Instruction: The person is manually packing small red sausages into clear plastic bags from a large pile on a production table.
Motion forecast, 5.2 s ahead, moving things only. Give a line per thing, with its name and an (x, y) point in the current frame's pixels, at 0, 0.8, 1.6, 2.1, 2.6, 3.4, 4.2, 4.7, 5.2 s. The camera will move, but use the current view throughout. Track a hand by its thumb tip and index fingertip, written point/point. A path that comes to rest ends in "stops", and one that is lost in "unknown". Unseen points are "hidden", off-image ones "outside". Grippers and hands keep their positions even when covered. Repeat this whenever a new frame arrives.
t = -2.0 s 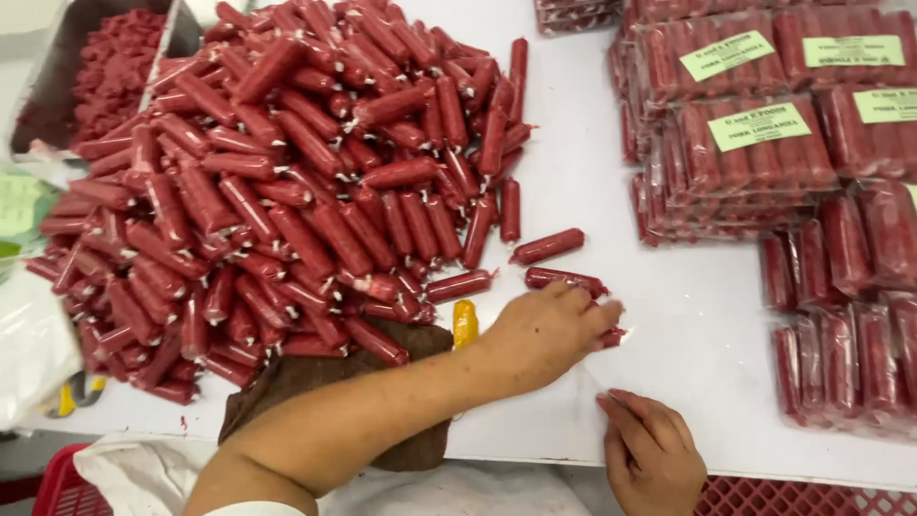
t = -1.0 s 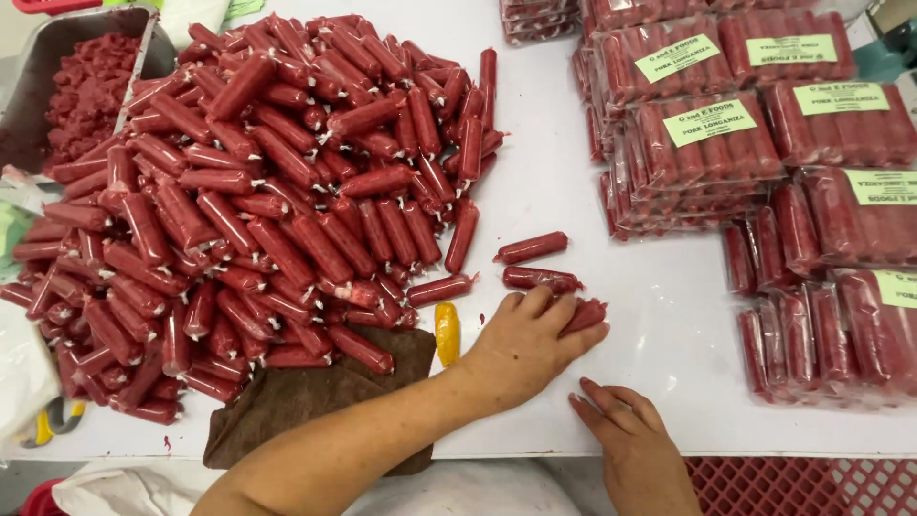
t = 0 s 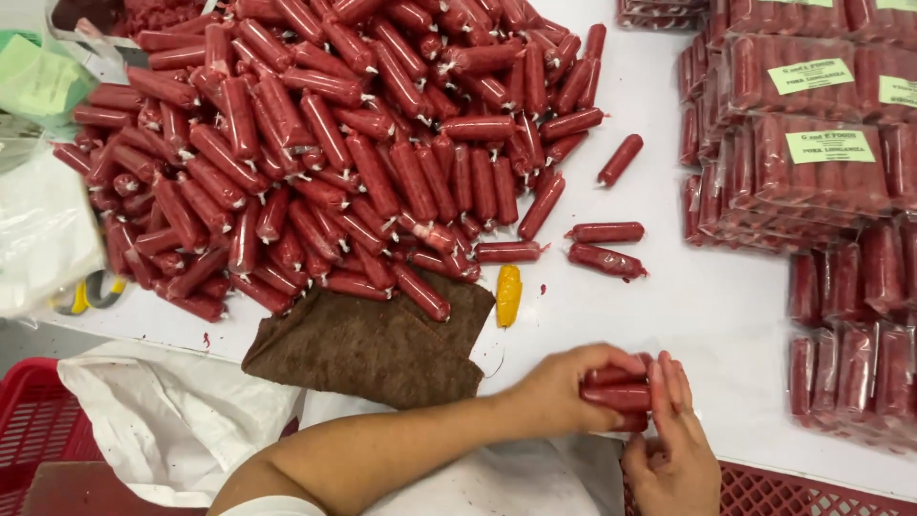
bunch of red sausages: (616, 393) (608, 392) (655, 362) (643, 359) (636, 361) (636, 361) (636, 361) (648, 366) (644, 367)
single red sausage: hidden hidden hidden hidden hidden (510, 353) (565, 373) (620, 369) (595, 379)
clear plastic bag: (673, 351) (655, 366) (618, 353) (600, 354) (590, 355) (579, 358) (593, 362) (611, 364) (610, 366)
left hand: (623, 429)/(641, 370) (604, 411)/(628, 373) (587, 373)/(636, 326) (629, 398)/(636, 369) (519, 367)/(563, 374) (517, 367)/(531, 343) (536, 387)/(534, 366) (586, 386)/(587, 361) (573, 398)/(553, 383)
right hand: (644, 444)/(656, 364) (598, 418)/(629, 346) (578, 431)/(574, 398) (675, 371)/(682, 357) (665, 374)/(675, 350) (666, 383)/(675, 338) (721, 376)/(720, 321) (708, 368)/(696, 317) (705, 365)/(685, 317)

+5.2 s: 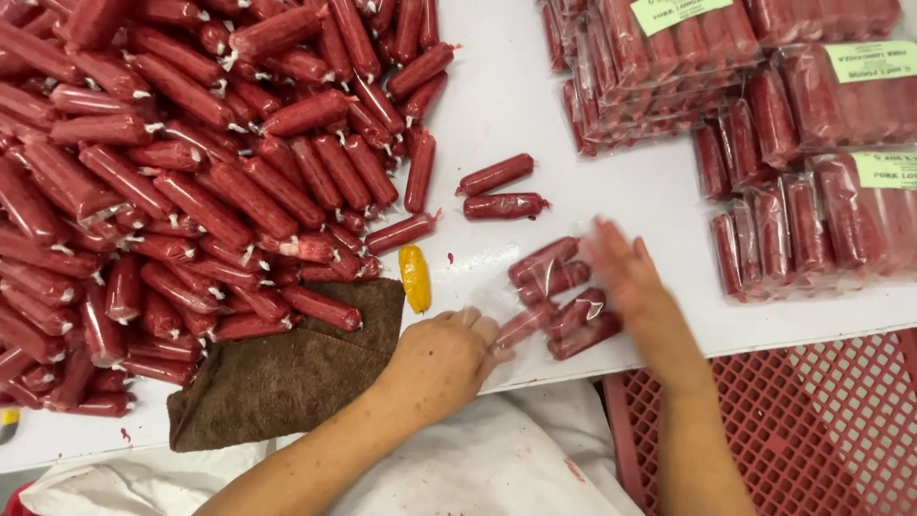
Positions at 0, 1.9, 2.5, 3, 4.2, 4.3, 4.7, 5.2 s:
bunch of red sausages: (566, 297) (585, 269) (591, 278) (587, 281) hidden hidden (587, 290) (587, 290)
single red sausage: (521, 327) hidden (582, 285) (585, 285) hidden hidden (594, 289) (594, 289)
clear plastic bag: (542, 304) (570, 282) (577, 283) (577, 297) hidden hidden (591, 292) (592, 302)
left hand: (503, 354)/(482, 345) outside (517, 353)/(509, 285) (488, 346)/(484, 319) outside outside/(187, 513) outside/(135, 509) (529, 396)/(498, 339)

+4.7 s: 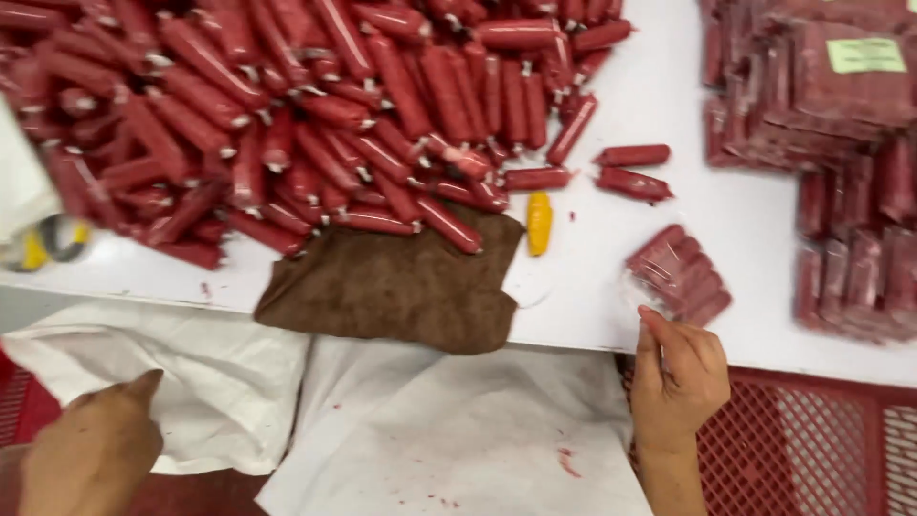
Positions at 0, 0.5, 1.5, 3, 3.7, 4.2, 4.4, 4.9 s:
left hand: (152, 410)/(169, 372) (630, 350)/(628, 290) (625, 338)/(639, 278) (599, 299)/(606, 282) (622, 312)/(645, 274) (603, 328)/(618, 276) (602, 297)/(591, 288) (585, 313)/(588, 292)
right hand: (650, 322)/(648, 315) (657, 345)/(673, 319) (650, 337)/(654, 332) (640, 315)/(636, 276) (648, 340)/(660, 320) (640, 328)/(634, 301) (639, 304)/(634, 275) (651, 295)/(656, 261)

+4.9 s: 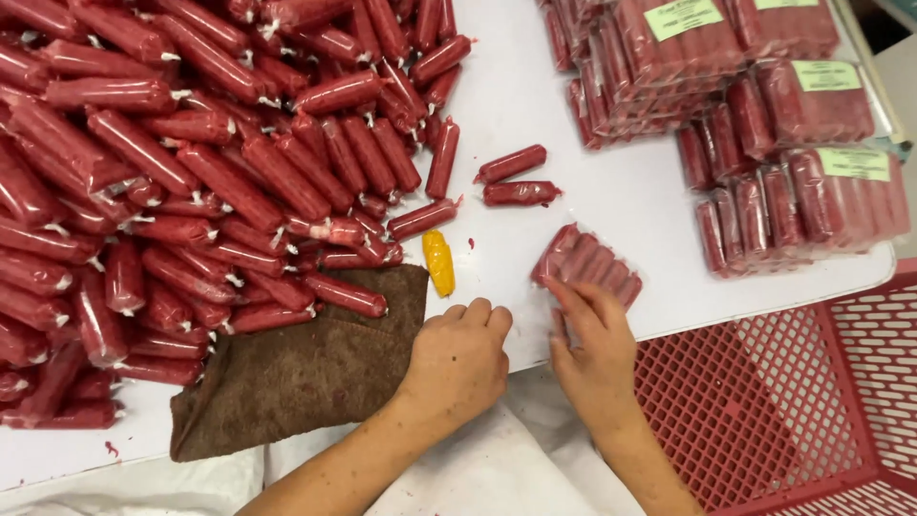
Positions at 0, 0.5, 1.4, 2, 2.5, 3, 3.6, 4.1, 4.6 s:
bunch of red sausages: (587, 269) (587, 269) (594, 271) (591, 277) (588, 288) (566, 299) (570, 297) (576, 299) (568, 296)
single red sausage: (593, 269) (593, 269) (592, 271) (589, 275) (585, 285) (564, 301) hidden hidden hidden
clear plastic bag: (573, 287) (563, 292) (582, 292) (591, 295) (582, 299) (552, 297) (557, 291) stops
left hand: (500, 345)/(498, 323) (517, 305)/(505, 291) (554, 317)/(581, 275) (581, 338)/(577, 278) (556, 319)/(566, 288) (514, 309)/(482, 251) (583, 281)/(525, 216) (587, 293)/(537, 225) (596, 277)/(552, 210)
right hand: (554, 311)/(544, 281) (546, 344)/(535, 300) (575, 375)/(572, 356) (576, 370)/(567, 359) (540, 374)/(535, 362) (577, 332)/(601, 278) (552, 346)/(565, 275) (533, 348)/(562, 264) (526, 352)/(578, 252)

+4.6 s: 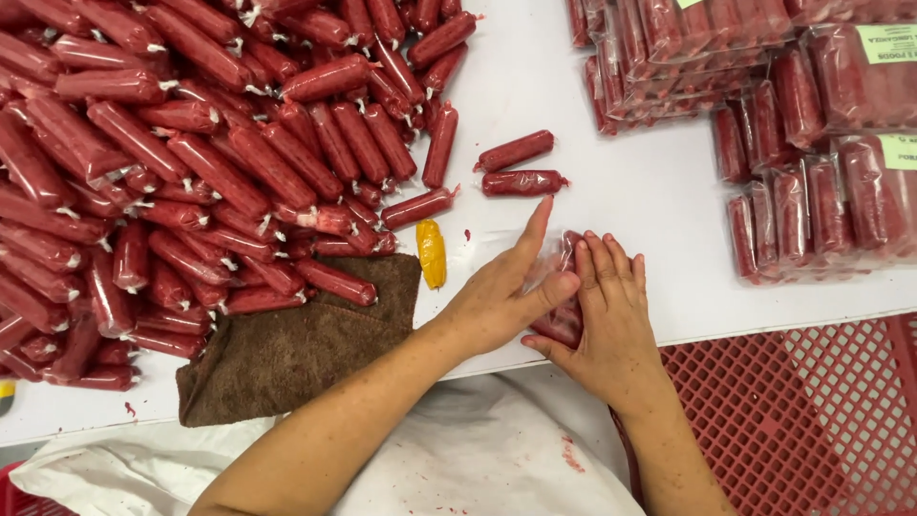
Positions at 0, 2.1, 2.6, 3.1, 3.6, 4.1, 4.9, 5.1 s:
bunch of red sausages: (563, 291) hidden hidden hidden (565, 293) (583, 288) stops
light green paper label: hidden hidden hidden hidden (218, 227) (497, 296) (564, 287) (575, 286)
left hand: (574, 274)/(545, 199) outside outside outside (183, 247)/(174, 197) (494, 293)/(474, 291) (540, 292)/(547, 280) (568, 286)/(558, 278)

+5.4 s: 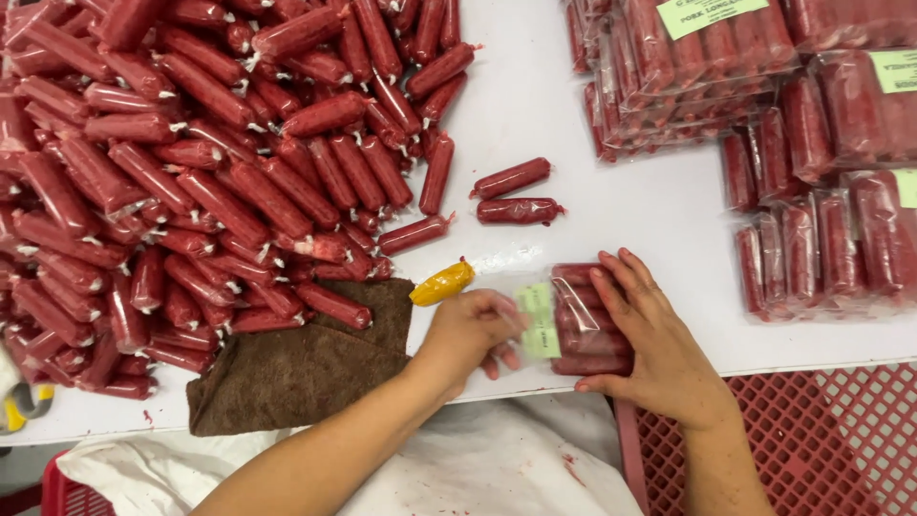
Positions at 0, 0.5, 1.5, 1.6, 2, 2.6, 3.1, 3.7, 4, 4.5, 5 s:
bunch of red sausages: (589, 320) (591, 323) (591, 323) (591, 323) (591, 323) (589, 322) (590, 325) (588, 343) (539, 337) (563, 329) (560, 329)
clear plastic bag: (562, 317) (556, 323) (556, 323) (556, 323) (556, 323) (564, 322) (574, 322) (547, 331) (546, 330) (571, 318) (579, 311)
light green paper label: (539, 321) (475, 388) (459, 447) (461, 459) (486, 410) (542, 327) (582, 321) (581, 341) (568, 344) (543, 349) (557, 351)
left hand: (525, 320)/(512, 317) (462, 413)/(450, 378) outside/(206, 484) outside/(258, 453) (464, 408)/(457, 404) (538, 323)/(517, 326) (568, 314)/(557, 324) (487, 369)/(480, 371) (475, 450)/(425, 290) (512, 321)/(516, 311) (413, 298)/(449, 294)
right hand: (577, 390)/(595, 270) (485, 408)/(518, 317) (472, 460)/(493, 371) (467, 465)/(491, 378) (515, 453)/(567, 363) (603, 352)/(630, 297) (599, 357)/(601, 316) (510, 282)/(506, 278) (615, 353)/(604, 351) (643, 379)/(656, 301) (620, 337)/(649, 312)

